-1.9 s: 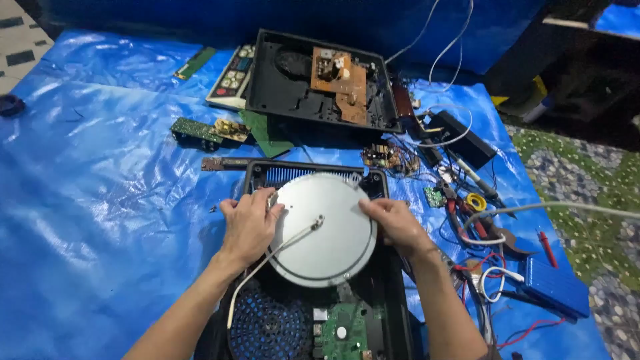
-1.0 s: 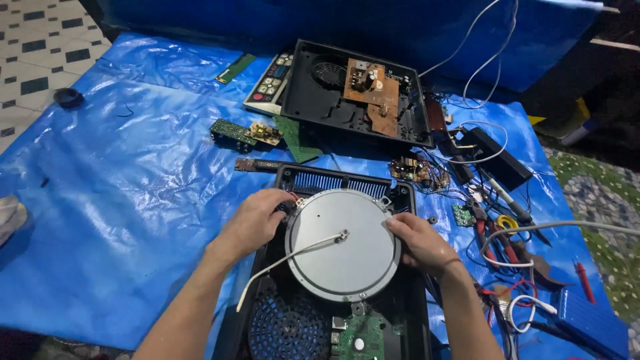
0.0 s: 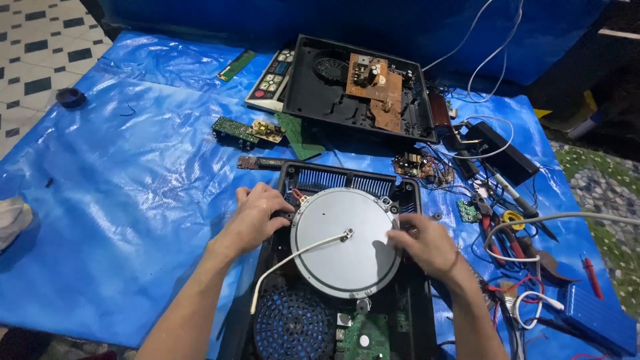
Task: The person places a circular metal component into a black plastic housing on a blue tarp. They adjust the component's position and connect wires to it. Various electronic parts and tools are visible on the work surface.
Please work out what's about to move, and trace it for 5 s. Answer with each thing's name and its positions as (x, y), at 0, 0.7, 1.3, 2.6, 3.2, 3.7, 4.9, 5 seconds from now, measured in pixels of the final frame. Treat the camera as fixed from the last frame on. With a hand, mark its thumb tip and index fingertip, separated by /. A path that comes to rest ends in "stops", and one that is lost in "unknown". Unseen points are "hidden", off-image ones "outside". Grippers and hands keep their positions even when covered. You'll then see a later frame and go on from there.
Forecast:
thin screwdriver: hidden (365, 212) (386, 229) hidden hidden hidden (343, 216) (344, 215)
left hand: (289, 225)/(286, 215) (293, 223)/(287, 216) (285, 213)/(292, 212) (290, 216)/(284, 216) (293, 222)/(284, 216) (296, 216)/(288, 213) (279, 218)/(279, 194) (280, 219)/(279, 193)
right hand: (380, 241)/(391, 227) (340, 200)/(337, 221) (360, 217)/(359, 229) (379, 226)/(390, 226) (373, 221)/(387, 224) (375, 220)/(387, 224) (285, 216)/(290, 209) (287, 216)/(294, 209)

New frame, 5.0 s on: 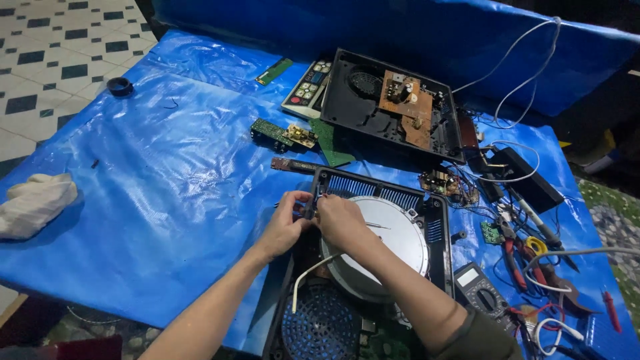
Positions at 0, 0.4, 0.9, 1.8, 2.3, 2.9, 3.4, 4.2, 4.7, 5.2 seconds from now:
black plastic mounting post: (301, 210) (302, 211) (314, 218) (312, 219) (312, 219) hidden hidden hidden hidden hidden
thin screwdriver: (372, 225) (367, 212) (361, 194) (334, 192) hidden hidden hidden hidden hidden hidden
left hand: (311, 222)/(312, 197) (307, 224)/(313, 198) (320, 225)/(321, 212) (318, 228)/(319, 215) (317, 225)/(318, 214) (311, 217)/(313, 218) (319, 227)/(316, 220) (352, 287)/(353, 283) (331, 259)/(340, 259) (327, 257)/(337, 255)
right hand: (316, 220)/(324, 214) (322, 227)/(320, 214) (336, 184)/(339, 203) (322, 175)/(324, 184) (307, 163)/(307, 190) (391, 254)/(423, 234) (395, 251)/(416, 236) (430, 251)/(432, 238) (426, 244)/(419, 239) (430, 237)/(411, 233)

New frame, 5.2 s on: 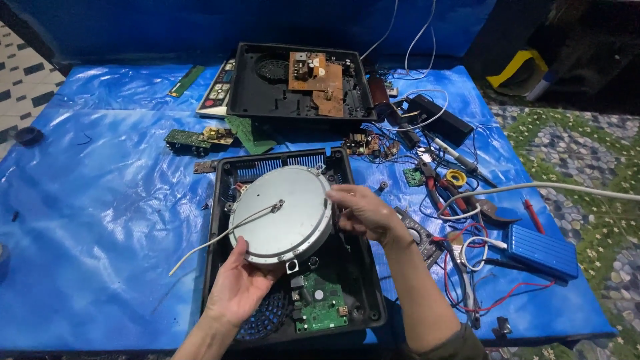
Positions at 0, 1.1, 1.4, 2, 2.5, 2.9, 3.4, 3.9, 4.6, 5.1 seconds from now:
round metal heating element: (281, 214) (284, 219) (283, 216) (281, 216) (284, 215) (284, 214) (285, 215) (285, 214) (285, 214) (298, 219)
thin screwdriver: hidden (381, 233) (376, 235) (372, 246) hidden hidden hidden hidden hidden hidden
left hand: (242, 239)/(263, 236) (270, 255)/(285, 255) (274, 250)/(276, 250) (274, 277)/(270, 294) (233, 214)/(236, 201) (233, 208)/(233, 205) (231, 208)/(234, 204) (232, 210)/(230, 204) (221, 208)/(233, 203) (247, 210)/(244, 205)
right hand: (329, 193)/(320, 195) (375, 175)/(367, 173) (364, 181)/(359, 178) (346, 197)/(345, 193) (332, 215)/(339, 203) (327, 218)/(337, 205) (326, 220)/(336, 203) (325, 219)/(338, 202) (325, 218)/(337, 203) (339, 218)/(352, 201)

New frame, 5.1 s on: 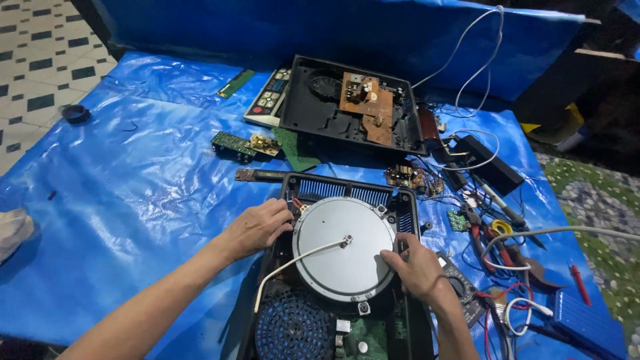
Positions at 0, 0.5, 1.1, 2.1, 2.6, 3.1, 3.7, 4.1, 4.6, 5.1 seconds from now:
round metal heating element: (344, 248) (346, 247) (346, 248) (347, 247) (348, 242) (382, 210) (355, 221) (346, 246) stops
left hand: (289, 227)/(287, 223) (287, 225)/(295, 220) (290, 227)/(291, 220) (255, 229)/(246, 222) (330, 230)/(310, 210) (339, 191)/(325, 167) (311, 217)/(307, 209) (315, 236)/(307, 210) (315, 236)/(308, 210) (310, 240)/(305, 210)
right hand: (385, 254)/(397, 236) (386, 247)/(396, 231) (385, 247)/(396, 231) (385, 249)/(397, 232) (391, 235)/(399, 231) (419, 210)/(421, 185) (415, 262)/(395, 249) (408, 222)/(399, 220) (397, 229)/(396, 219) (397, 231)/(398, 222)

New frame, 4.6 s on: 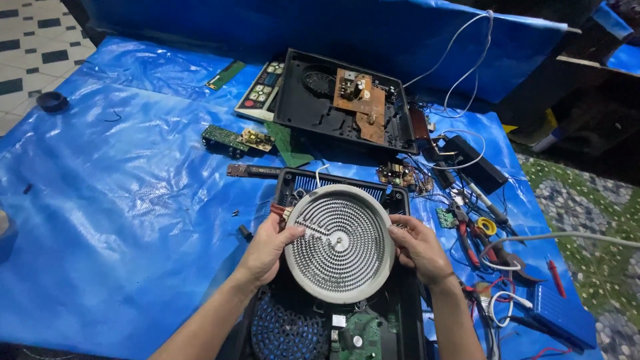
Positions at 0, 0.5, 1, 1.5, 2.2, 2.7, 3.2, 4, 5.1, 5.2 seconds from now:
round metal heating element: (339, 243) (338, 242) (332, 228) (353, 266) (345, 217) (353, 251) (352, 242) (347, 238) (336, 244) (336, 244)
left hand: (311, 234)/(303, 207) (305, 237)/(300, 207) (289, 220)/(283, 202) (260, 210)/(321, 228) (310, 236)/(311, 222) (278, 212)/(281, 206) (283, 235)/(285, 214) (280, 228)/(289, 212) (279, 228)/(286, 218) (279, 227)/(284, 217)
right hand: (390, 226)/(388, 217) (390, 229)/(390, 220) (382, 240)/(380, 232) (382, 222)/(383, 214) (387, 226)/(385, 228) (392, 232)/(389, 227) (390, 230)/(387, 226) (386, 233)/(382, 229) (379, 239)/(372, 220) (380, 237)/(372, 218)

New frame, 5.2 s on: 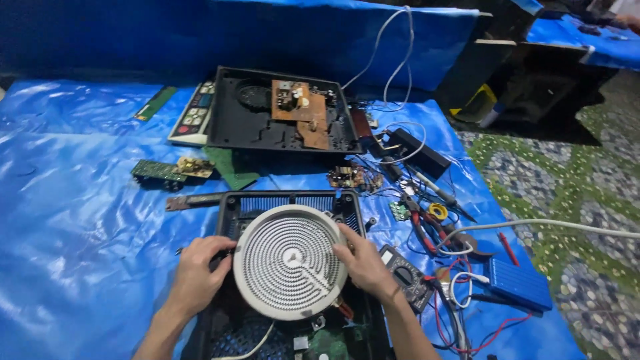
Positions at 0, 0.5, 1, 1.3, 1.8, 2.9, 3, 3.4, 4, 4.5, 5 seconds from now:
black plastic mounting post: (190, 271) (190, 271) (190, 271) (190, 271) (190, 271) (190, 271) (190, 271) (190, 269) (230, 243) (227, 248) (225, 253)
left hand: (231, 256)/(235, 245) (231, 256)/(235, 244) (233, 256)/(238, 245) (231, 253)/(237, 239) (256, 273)/(246, 232) (148, 237)/(150, 234) (147, 249)/(149, 244) (198, 273)/(205, 264) (230, 243)/(236, 234) (230, 245)/(234, 239) (230, 248)/(228, 250)
right hand: (333, 247)/(324, 228) (336, 242)/(329, 227) (324, 252)/(332, 232) (325, 251)/(332, 233) (345, 259)/(348, 246) (354, 238)/(354, 236) (352, 239)/(352, 238) (348, 242)/(346, 242) stops

